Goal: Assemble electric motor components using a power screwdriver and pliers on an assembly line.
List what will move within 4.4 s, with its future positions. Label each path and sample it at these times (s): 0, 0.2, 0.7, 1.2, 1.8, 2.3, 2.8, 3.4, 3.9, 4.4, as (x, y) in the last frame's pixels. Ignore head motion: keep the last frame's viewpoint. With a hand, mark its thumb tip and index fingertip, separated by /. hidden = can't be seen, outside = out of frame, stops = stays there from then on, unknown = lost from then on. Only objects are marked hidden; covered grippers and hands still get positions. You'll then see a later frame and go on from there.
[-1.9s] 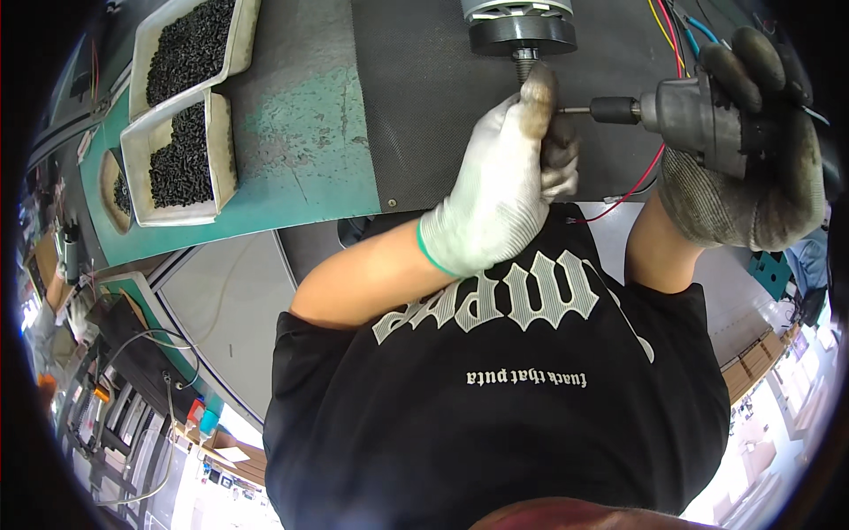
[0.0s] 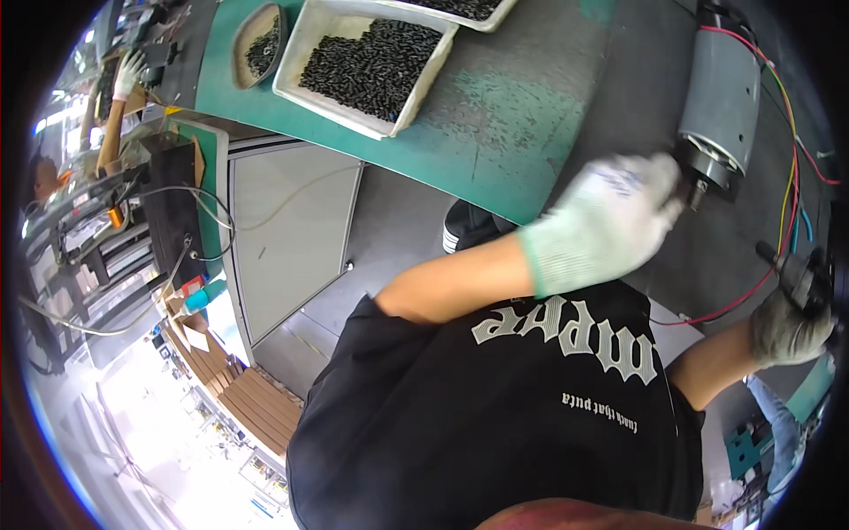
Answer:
power screwdriver: (805, 281) (803, 303) (823, 320) (828, 323) (810, 343) (809, 349) (791, 313) (800, 273) (814, 250) hidden
grey electric motor with wires: (720, 99) (720, 99) (720, 99) (720, 99) (720, 99) (720, 99) (720, 99) (716, 147) (715, 131) (715, 102)
left hand: (665, 200)/(652, 182) (330, 25)/(318, 19) (335, 43)/(325, 35) (338, 40)/(331, 25) (597, 111)/(589, 68) (720, 216)/(727, 226) (705, 239)/(698, 251) (697, 197)/(706, 215) (700, 195)/(701, 215) (682, 200)/(662, 186)

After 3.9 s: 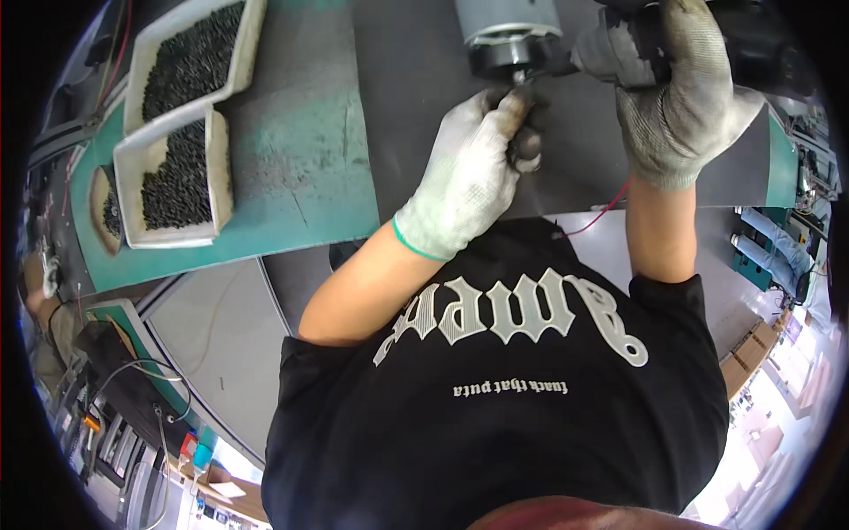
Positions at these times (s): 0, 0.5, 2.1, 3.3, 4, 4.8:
power screwdriver: (677, 46) (765, 71) hidden hidden hidden hidden
blue-handled pliers: (665, 46) (665, 46) (722, 46) outside (738, 98) (681, 40)
grey electric motor with wires: (509, 24) outside outside outside (601, 15) (593, 93)
left hand: (522, 93)/(539, 111) (508, 111)/(481, 112) outside unknown
right hand: (715, 34)/outside (754, 69)/(793, 100) unknown

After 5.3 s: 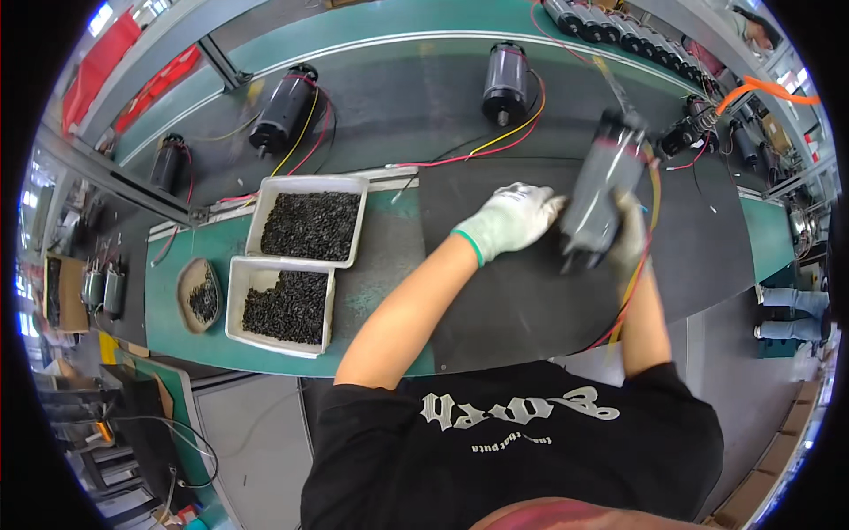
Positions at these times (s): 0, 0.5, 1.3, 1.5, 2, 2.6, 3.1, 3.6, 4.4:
power screwdriver: (690, 130) (690, 130) (690, 130) (690, 130) (690, 130) (668, 116) (650, 235) (652, 271) (677, 228)
grey electric motor with wires: (604, 185) (614, 90) (624, 97) stops
grey electric motor with wires: (505, 82) (505, 82) (470, 89) (472, 148) (495, 187) stops
left hand: (554, 212)/(547, 200) (447, 378)/(450, 349) (587, 282)/(574, 271) (475, 365)/(470, 341) (307, 201)/(299, 188) (313, 210)/(304, 196) (307, 207)/(302, 197) (284, 202)/(282, 192) (464, 250)/(505, 261)
right hand: (617, 188)/(593, 174) (610, 65)/(616, 62) (465, 106)/(472, 61) (476, 180)/(474, 124) (693, 187)/(696, 171) (647, 129)/(641, 117) (630, 257)/(620, 195) (633, 288)/(625, 229) (676, 219)/(649, 164)

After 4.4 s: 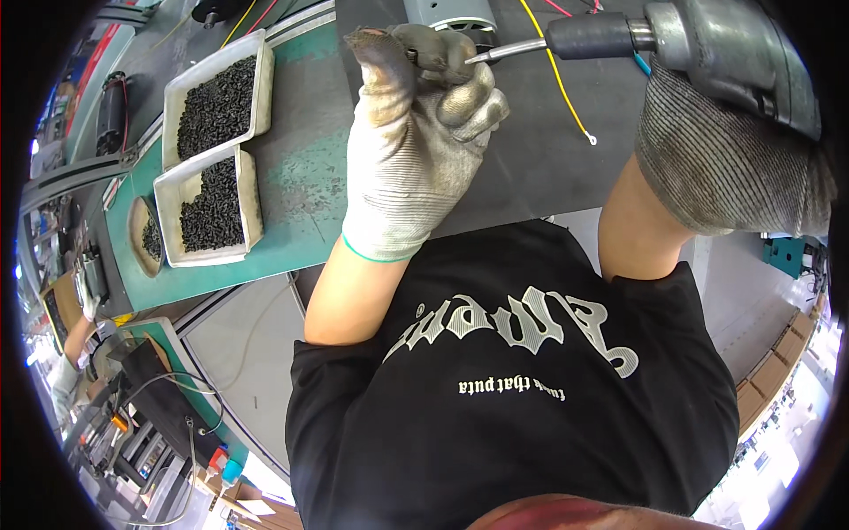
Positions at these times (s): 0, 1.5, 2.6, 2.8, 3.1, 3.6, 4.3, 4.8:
power screwdriver: (730, 56) (600, 10) outside (662, 34) (656, 65) (685, 56) (682, 67) (704, 63)
grey electric motor with wires: (451, 13) (453, 41) (451, 25) outside stops
left hand: (344, 48)/(430, 55) (447, 83)/(476, 79) (465, 77)/(480, 88) (488, 86)/(483, 91) (209, 180)/(199, 173) (180, 218)/(183, 212) (160, 175)/(184, 170) (471, 105)/(499, 84)
right hand: (741, 22)/outside outside outside outside (684, 52)/(666, 28) (649, 52)/(661, 21) (665, 49)/(668, 14) unknown

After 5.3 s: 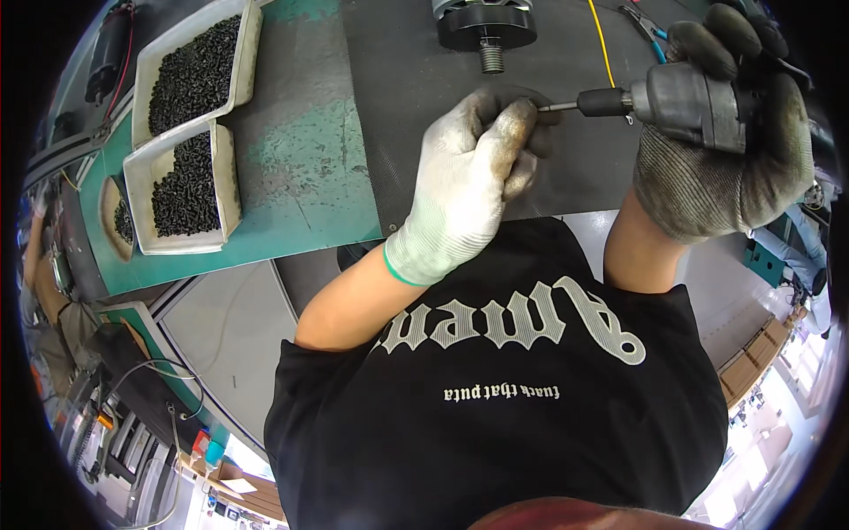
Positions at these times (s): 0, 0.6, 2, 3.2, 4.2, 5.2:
power screwdriver: (716, 109) (644, 1) hidden hidden hidden hidden
blue-handled pliers: (651, 34) (651, 34) (651, 34) (731, 46) outside hidden
grey electric motor with wires: (484, 16) (493, 11) outside outside outside outside
left hand: (526, 107)/(542, 116) (489, 59)/(514, 60) (487, 109)/(459, 99) outside outside unknown

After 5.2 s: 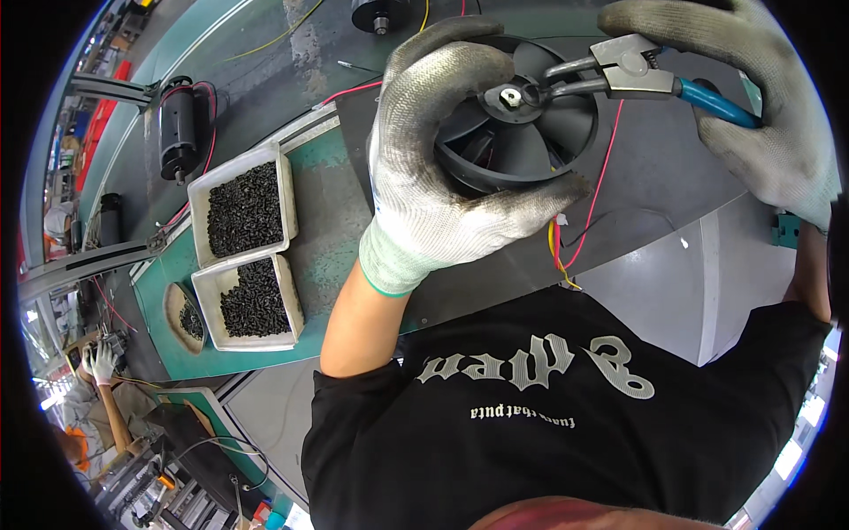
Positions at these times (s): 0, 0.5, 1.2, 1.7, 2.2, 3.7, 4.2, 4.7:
blue-handled pliers: (643, 77) (631, 88) (672, 110) (687, 120) stops
grey electric motor with wires: (515, 113) (532, 126) (532, 182) (546, 112) (530, 207) outside stops
grey electric motor with wires: (381, 13) (381, 13) (381, 13) (381, 13) hidden outside (436, 31) outside
left hand: (570, 202)/(474, 40) (559, 205)/(543, 90) (561, 260)/(548, 88) (577, 176)/(526, 49) (558, 272)/(556, 158) (404, 276)/(393, 265) (521, 106)/(492, 78) (501, 94)/(484, 67)
right hand: (595, 75)/(507, 1) (243, 146)/(206, 87) (670, 120)/(682, 96) (498, 227)/(509, 129) (518, 242)/(524, 141) outside (404, 40)/outside (431, 19)/outside

